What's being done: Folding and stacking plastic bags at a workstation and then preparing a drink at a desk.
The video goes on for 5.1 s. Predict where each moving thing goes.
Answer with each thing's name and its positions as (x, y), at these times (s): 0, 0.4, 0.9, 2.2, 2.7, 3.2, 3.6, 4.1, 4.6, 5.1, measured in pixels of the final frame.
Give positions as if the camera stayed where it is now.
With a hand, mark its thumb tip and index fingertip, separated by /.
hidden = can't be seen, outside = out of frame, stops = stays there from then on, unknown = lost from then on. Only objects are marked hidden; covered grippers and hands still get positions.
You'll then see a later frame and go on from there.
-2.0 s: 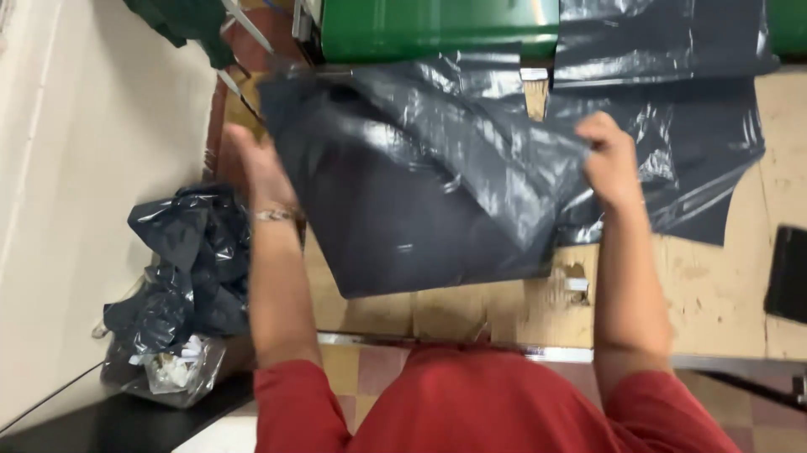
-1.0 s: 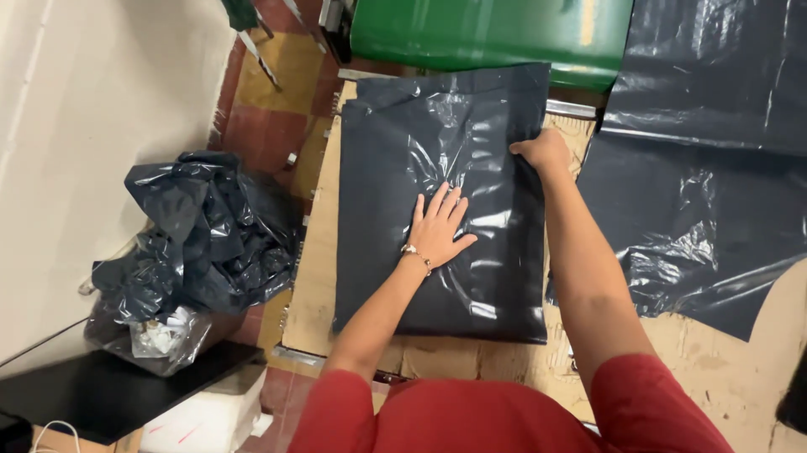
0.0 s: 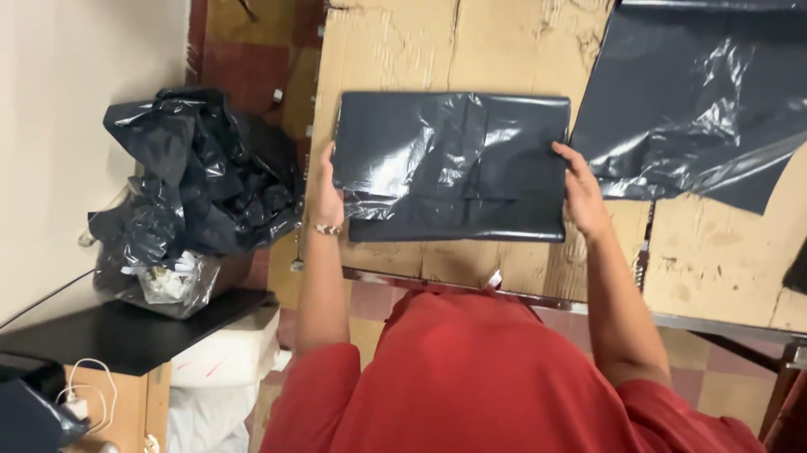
dark gray plastic bag: (451, 166) (453, 167) (450, 178) (436, 192) stops
dark gray plastic bag: (700, 88) (700, 88) (700, 88) (677, 95) (733, 77) (695, 155) (651, 164) (651, 165) (743, 221) outside
left hand: (329, 149)/(325, 146) (349, 176)/(360, 155) (379, 251)/(371, 237) (488, 168)/(477, 140) (638, 170)/(660, 158) (627, 296)/(639, 245) (656, 303)/(666, 249) (636, 305)/(666, 269) (551, 307)/(586, 301) (722, 350)/(750, 356)
right hand: (562, 166)/(556, 143) (556, 184)/(554, 152) (528, 247)/(528, 226) (773, 158)/(784, 155) outside (759, 241)/(760, 239) (724, 246)/(752, 230) (722, 236)/(748, 226) outside outside

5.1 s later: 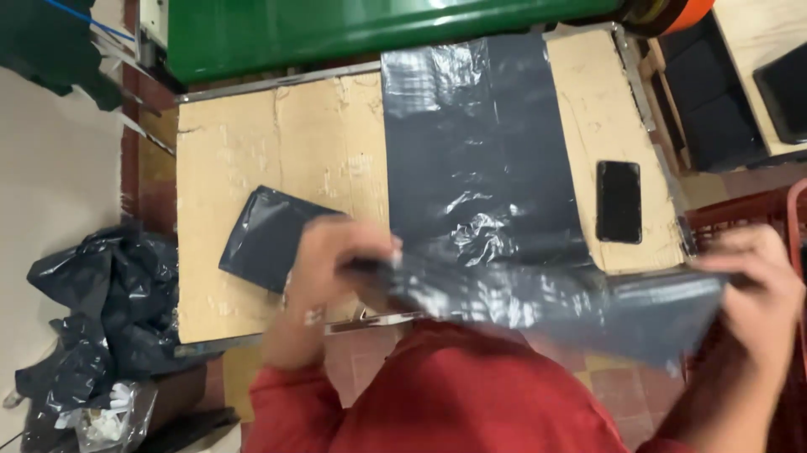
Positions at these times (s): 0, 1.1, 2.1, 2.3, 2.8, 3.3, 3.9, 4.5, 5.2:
dark gray plastic bag: (498, 214) (473, 133) (478, 177) (481, 189) (482, 184) (479, 185) (480, 188) (495, 215) (530, 209)
left hand: (381, 255)/(395, 252) (453, 135)/(444, 117) (422, 161)/(415, 161) (376, 148)/(379, 151) (423, 248)/(419, 233) (422, 236)/(413, 237) (421, 243)/(416, 239) (492, 276)/(476, 278) (491, 185)/(479, 178)
right hand: (693, 271)/(696, 256) (520, 89)/(551, 72) (566, 149)/(565, 140) (567, 195)/(560, 187) (548, 235)/(543, 217) (544, 223)/(551, 225) (538, 228)/(551, 224) (491, 289)/(484, 276) (554, 249)/(538, 255)

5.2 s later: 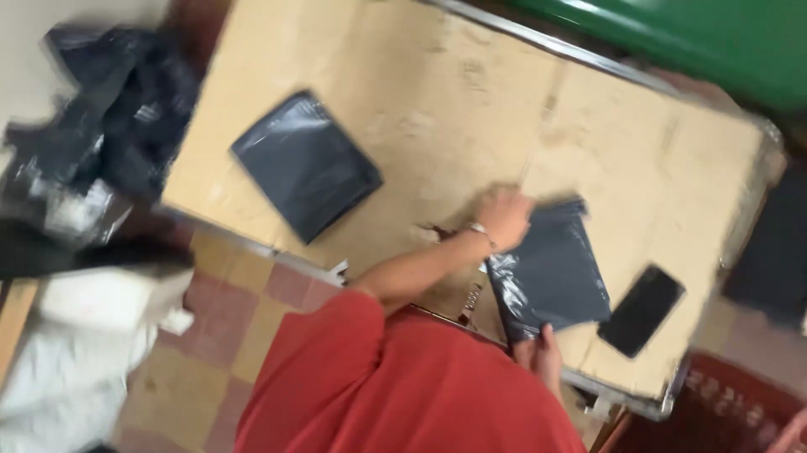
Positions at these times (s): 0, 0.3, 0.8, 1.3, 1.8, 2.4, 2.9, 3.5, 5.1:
dark gray plastic bag: (549, 268) (541, 286) (299, 162) (289, 156) (298, 163) (271, 191) (472, 312) outside outside
red plastic crate: (731, 409) (731, 409) (731, 409) (731, 409) (731, 409) (731, 409) (731, 409) (731, 409) outside
left hand: (527, 225)/(521, 211) (473, 253)/(473, 248) (251, 125)/(240, 122) (273, 135)/(247, 96) (277, 123)/(262, 99) (246, 157)/(217, 122) (403, 280)/(415, 250) outside outside
right hand: (546, 316)/(528, 310) (536, 285)/(545, 271) (335, 186)/(342, 180) (274, 220)/(267, 189) (268, 226)/(246, 198) (327, 195)/(339, 208) (491, 368)/(488, 362) outside outside

